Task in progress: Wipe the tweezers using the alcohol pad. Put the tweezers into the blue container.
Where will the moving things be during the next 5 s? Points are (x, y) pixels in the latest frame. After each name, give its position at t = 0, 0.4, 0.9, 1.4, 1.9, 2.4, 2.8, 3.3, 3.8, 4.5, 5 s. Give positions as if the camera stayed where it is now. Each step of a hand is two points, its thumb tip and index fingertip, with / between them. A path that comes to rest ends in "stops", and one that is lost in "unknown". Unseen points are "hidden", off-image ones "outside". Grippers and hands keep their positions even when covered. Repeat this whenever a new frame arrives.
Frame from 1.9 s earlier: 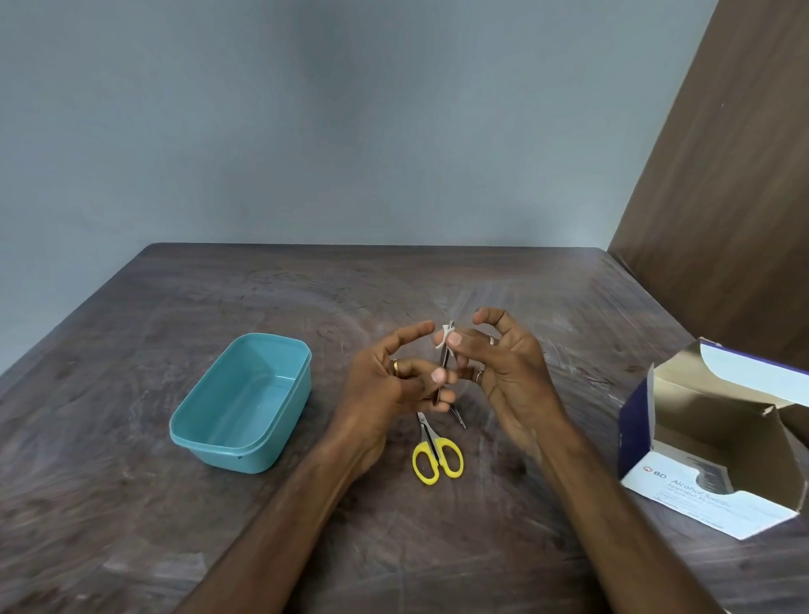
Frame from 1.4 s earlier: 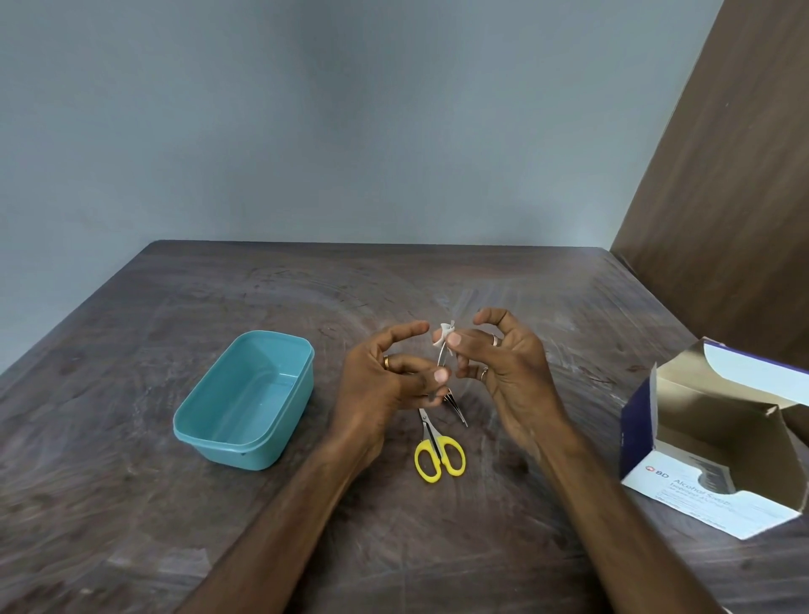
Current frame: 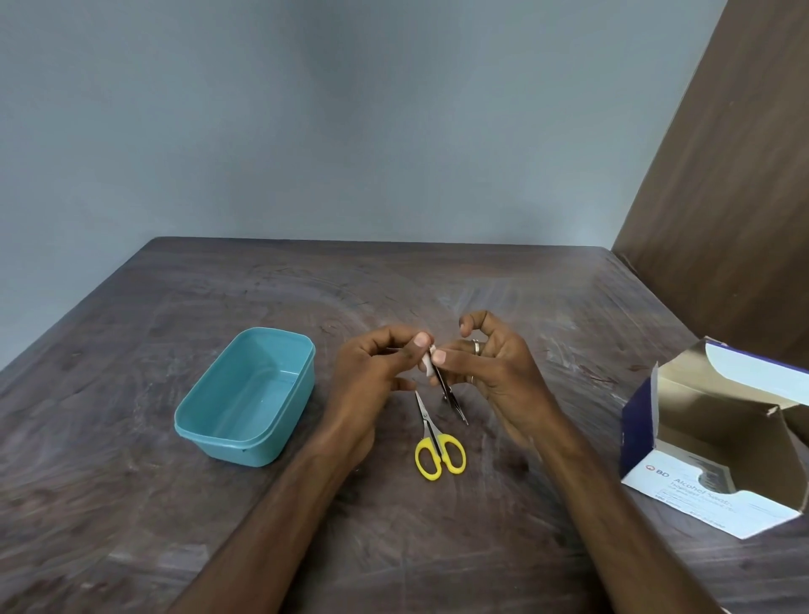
metal tweezers: (437, 371) (415, 346) (412, 340) (445, 331) (454, 341) (442, 327) (457, 344) (458, 341) (316, 291) (284, 385) (284, 394)
white alcohol pad: (429, 362) (425, 371) (434, 363) (478, 325) (476, 319) (439, 338) (465, 323) (472, 320) (470, 318) (468, 331) (466, 331)
left hand: (425, 337)/(432, 344) (396, 319)/(400, 319) (382, 317)/(389, 312) (412, 334)/(420, 333) (437, 356)/(437, 370) (438, 361)/(443, 365) (452, 375)/(447, 379) (451, 374)/(441, 374) (301, 317)/(292, 320) (247, 392)/(237, 407) (279, 355)/(260, 376)
right hand: (435, 357)/(460, 330) (424, 370)/(449, 339) (434, 364)/(462, 336) (479, 321)/(518, 310) (477, 317)/(514, 305) (441, 342)/(449, 329) (465, 324)/(485, 299) (474, 323)/(488, 301) (468, 331)/(476, 309) (474, 332)/(472, 318) (469, 328)/(469, 322)

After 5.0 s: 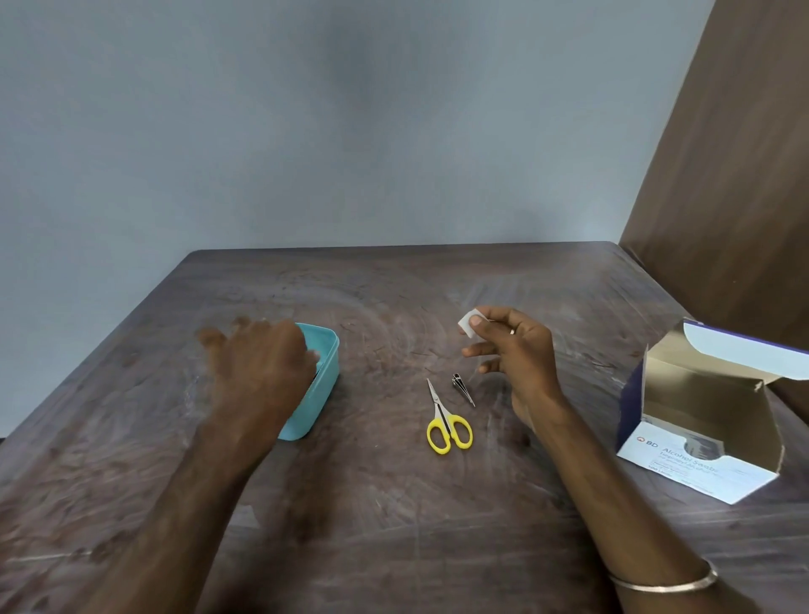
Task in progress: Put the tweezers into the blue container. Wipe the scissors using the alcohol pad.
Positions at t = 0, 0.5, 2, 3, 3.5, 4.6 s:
white alcohol pad: (470, 323) (472, 324) (447, 333) (446, 339) (447, 333) (453, 329)
yellow-handled scissors: (444, 419) (446, 420) (435, 341) (438, 360) stops
left hand: (306, 347)/(290, 365) (446, 410)/(417, 422) (427, 331)/(431, 332) (428, 335)/(431, 337) (430, 336)/(437, 343) (430, 336)/(436, 348)
right hand: (473, 320)/(473, 314) (476, 323)/(481, 309) (448, 348)/(442, 322) (447, 339)/(452, 332) (443, 338)/(444, 338) (452, 329)/(444, 336)

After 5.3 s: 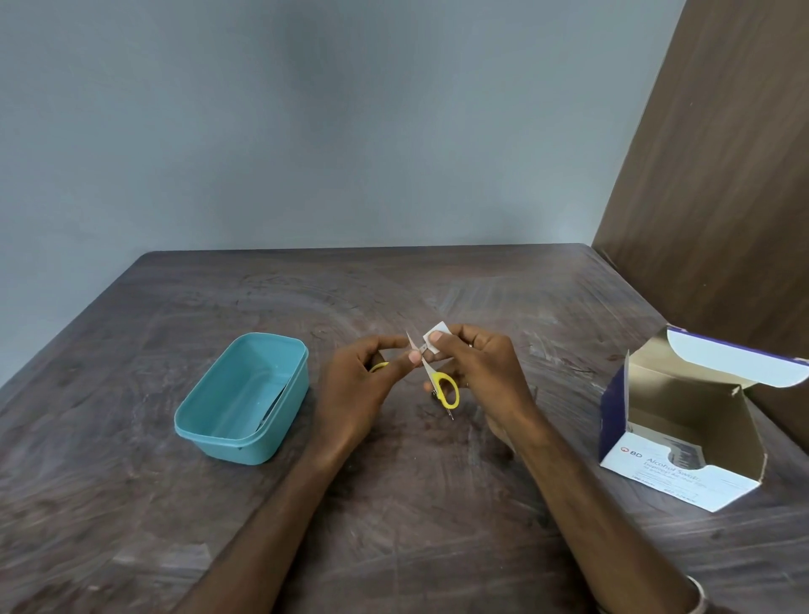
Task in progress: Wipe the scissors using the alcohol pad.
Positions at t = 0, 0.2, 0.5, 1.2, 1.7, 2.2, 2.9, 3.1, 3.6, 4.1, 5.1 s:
white alcohol pad: (436, 335) (444, 331) (434, 334) (420, 348) (424, 345) (429, 345) (419, 358) stops
yellow-handled scissors: (423, 365) (425, 358) (423, 363) (395, 357) (395, 355) (394, 352) (411, 357) (414, 357) (416, 353) (417, 355) (419, 359)
left hand: (418, 349)/(411, 337) (424, 364)/(415, 322) (410, 363)/(420, 333) (405, 350)/(412, 353) (404, 351)/(412, 354) (403, 348)/(408, 347) (425, 374)/(426, 344) (429, 381)/(431, 341) (429, 385)/(432, 342) (430, 389)/(435, 350) (423, 396)/(424, 328)
right hand: (436, 333)/(429, 341) (442, 331)/(436, 339) (433, 334)/(426, 343) (415, 351)/(428, 353) (423, 345)/(417, 350) (425, 344)/(421, 346) (419, 358)/(427, 356) (418, 361)/(436, 345) (421, 358)/(437, 332) (415, 351)/(424, 327) (415, 352)/(419, 319)

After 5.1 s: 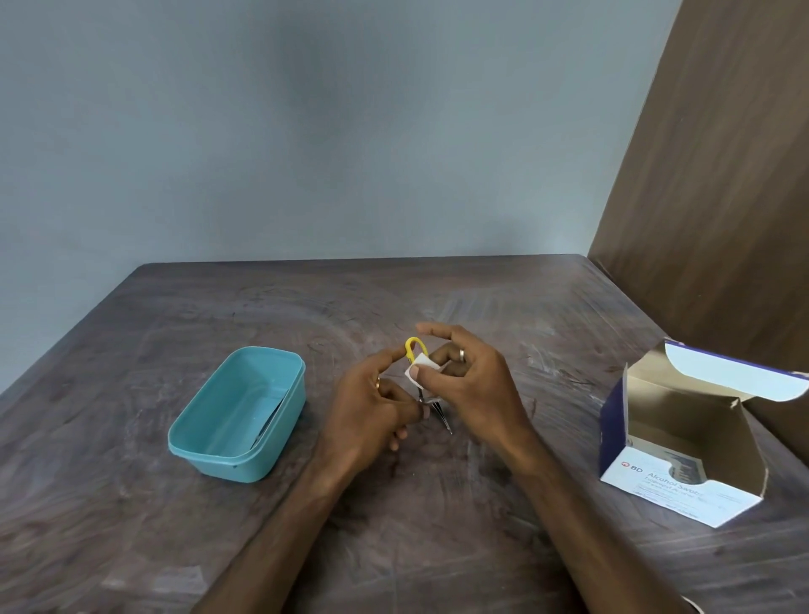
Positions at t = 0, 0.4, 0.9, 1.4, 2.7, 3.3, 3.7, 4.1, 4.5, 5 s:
white alcohol pad: (421, 368) (431, 359) (443, 357) (425, 374) (403, 396) (391, 374) (396, 385) (406, 395) (425, 351) (414, 373)
yellow-handled scissors: (417, 372) (420, 379) (406, 373) (396, 357) (373, 359) (383, 363) (391, 366) (380, 364) (404, 390) (392, 399)
left hand: (421, 410)/(422, 342) (420, 414)/(423, 345) (400, 382)/(391, 322) (389, 356)/(361, 318) (357, 341)/(354, 325) (365, 351)/(353, 349) (372, 356)/(355, 355) (359, 352)/(337, 351) (391, 371)/(371, 354) (381, 375)/(359, 359)
right hand: (413, 366)/(416, 332) (425, 361)/(420, 347) (447, 356)/(441, 353) (424, 363)/(425, 363) (393, 382)/(396, 384) (392, 374)/(392, 376) (399, 383)/(400, 362) (404, 393)/(410, 364) (431, 345)/(434, 337) (415, 384)/(405, 356)

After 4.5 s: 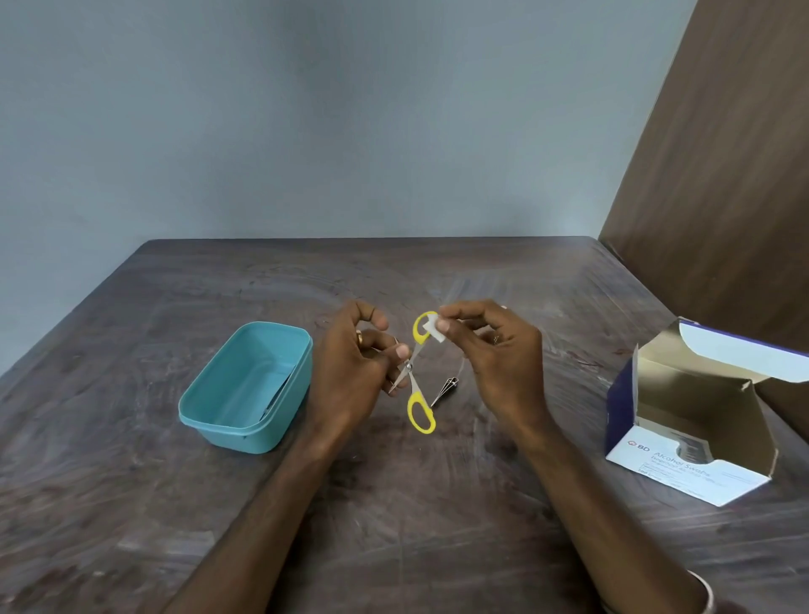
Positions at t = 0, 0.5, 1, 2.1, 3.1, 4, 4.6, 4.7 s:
white alcohol pad: (434, 328) (422, 350) (429, 358) (441, 325) (447, 308) (450, 315) (433, 334) (436, 334)
yellow-handled scissors: (412, 367) (400, 376) (403, 344) (392, 329) (418, 345) (419, 341) stops
left hand: (399, 348)/(380, 330) (388, 352)/(367, 335) (379, 337)/(387, 330) (400, 336)/(401, 350) (429, 347)/(427, 367) (431, 358)/(424, 370) (416, 340)/(427, 359) (408, 333)/(420, 347)
right hand: (440, 322)/(443, 314) (423, 361)/(413, 333) (425, 357)/(434, 334) (444, 318)/(445, 305) (445, 316)/(457, 294) (443, 320)/(458, 323) (427, 345)/(437, 315) (429, 342)/(435, 312)

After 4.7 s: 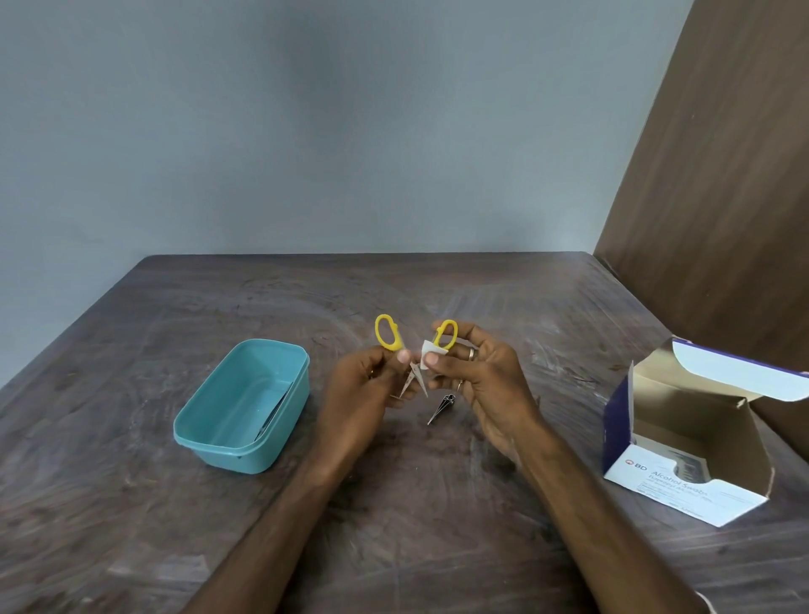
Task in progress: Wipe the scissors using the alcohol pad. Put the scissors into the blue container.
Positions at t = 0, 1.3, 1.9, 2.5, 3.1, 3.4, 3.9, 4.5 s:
white alcohol pad: (432, 352) (419, 362) (422, 363) (424, 366) (431, 349) (425, 357) (448, 341) (454, 350)
yellow-handled scissors: (416, 356) (416, 349) (403, 336) (397, 334) (398, 335) (393, 337) (348, 316) (259, 375)
left hand: (405, 351)/(416, 365) (400, 345)/(403, 350) (378, 331)/(383, 339) (378, 332)/(382, 340) (382, 335)/(389, 344) (382, 338)/(388, 348) (333, 319)/(339, 318) (247, 358)/(251, 371)
right hand: (425, 360)/(432, 330) (414, 360)/(423, 354) (420, 362)/(424, 327) (421, 358)/(417, 346) (433, 342)/(431, 344) (424, 345)/(423, 352) (443, 343)/(446, 333) (447, 352)/(445, 325)

